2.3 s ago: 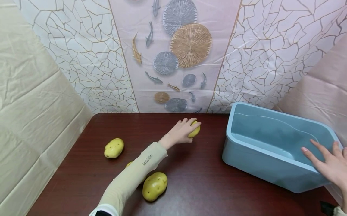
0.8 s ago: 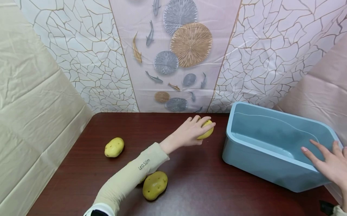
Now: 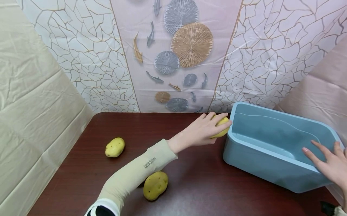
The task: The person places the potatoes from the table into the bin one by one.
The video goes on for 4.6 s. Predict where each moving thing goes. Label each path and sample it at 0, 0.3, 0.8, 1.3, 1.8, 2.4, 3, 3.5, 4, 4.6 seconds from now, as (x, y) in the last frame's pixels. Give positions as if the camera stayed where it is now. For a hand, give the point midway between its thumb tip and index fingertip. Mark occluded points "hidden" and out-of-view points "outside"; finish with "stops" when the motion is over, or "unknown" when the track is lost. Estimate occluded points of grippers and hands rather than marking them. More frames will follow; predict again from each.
oblong yellow potato: (220, 127) (228, 126) (239, 124) (244, 124) (249, 122) (256, 119) (258, 117) (258, 118) (288, 149) (288, 149)
left hand: (226, 129) (234, 128) (245, 127) (251, 127) (256, 125) (262, 122) (264, 120) (267, 118) (268, 119) (262, 122)

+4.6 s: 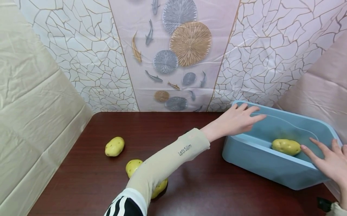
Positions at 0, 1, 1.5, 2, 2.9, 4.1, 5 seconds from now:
left hand: (261, 120) (256, 122) (248, 129) (236, 133) (219, 136) (191, 150) (176, 157)

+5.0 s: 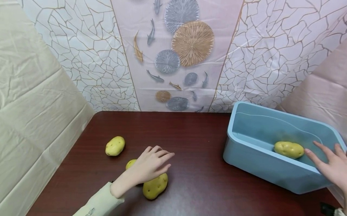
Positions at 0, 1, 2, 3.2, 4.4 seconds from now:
left hand: (176, 158) (171, 173) (173, 185) (169, 190) (170, 189)

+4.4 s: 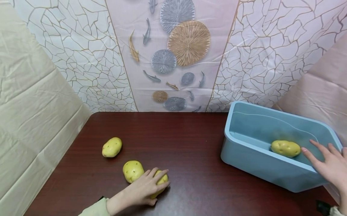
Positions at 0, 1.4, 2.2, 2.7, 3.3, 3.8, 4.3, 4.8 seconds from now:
large yellow potato: (157, 184) (165, 178) (175, 168) (184, 163) (200, 155) (212, 148) (221, 141) (230, 135)
left hand: (168, 190) (173, 186) (184, 175) (193, 170) (208, 161) (220, 156) (228, 149) (237, 142)

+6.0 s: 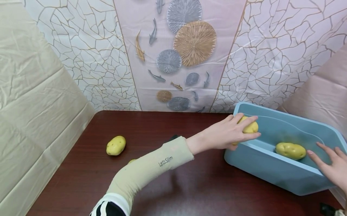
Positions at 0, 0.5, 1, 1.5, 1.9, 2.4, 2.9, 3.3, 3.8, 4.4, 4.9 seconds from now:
large yellow potato: (246, 129) (251, 128) (259, 124) (263, 123) (268, 124) (268, 125) hidden hidden hidden hidden hidden
left hand: (250, 138) (255, 137) (263, 136) (268, 135) (273, 136) (272, 137) (274, 133) (271, 132) (267, 132) (261, 132) (255, 136)

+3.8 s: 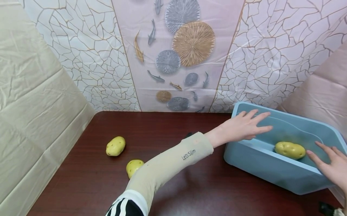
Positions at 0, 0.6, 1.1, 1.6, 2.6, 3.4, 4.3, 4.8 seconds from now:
left hand: (266, 132) (260, 132) (254, 135) (245, 138) (230, 143) (215, 147) (194, 161) (182, 166)

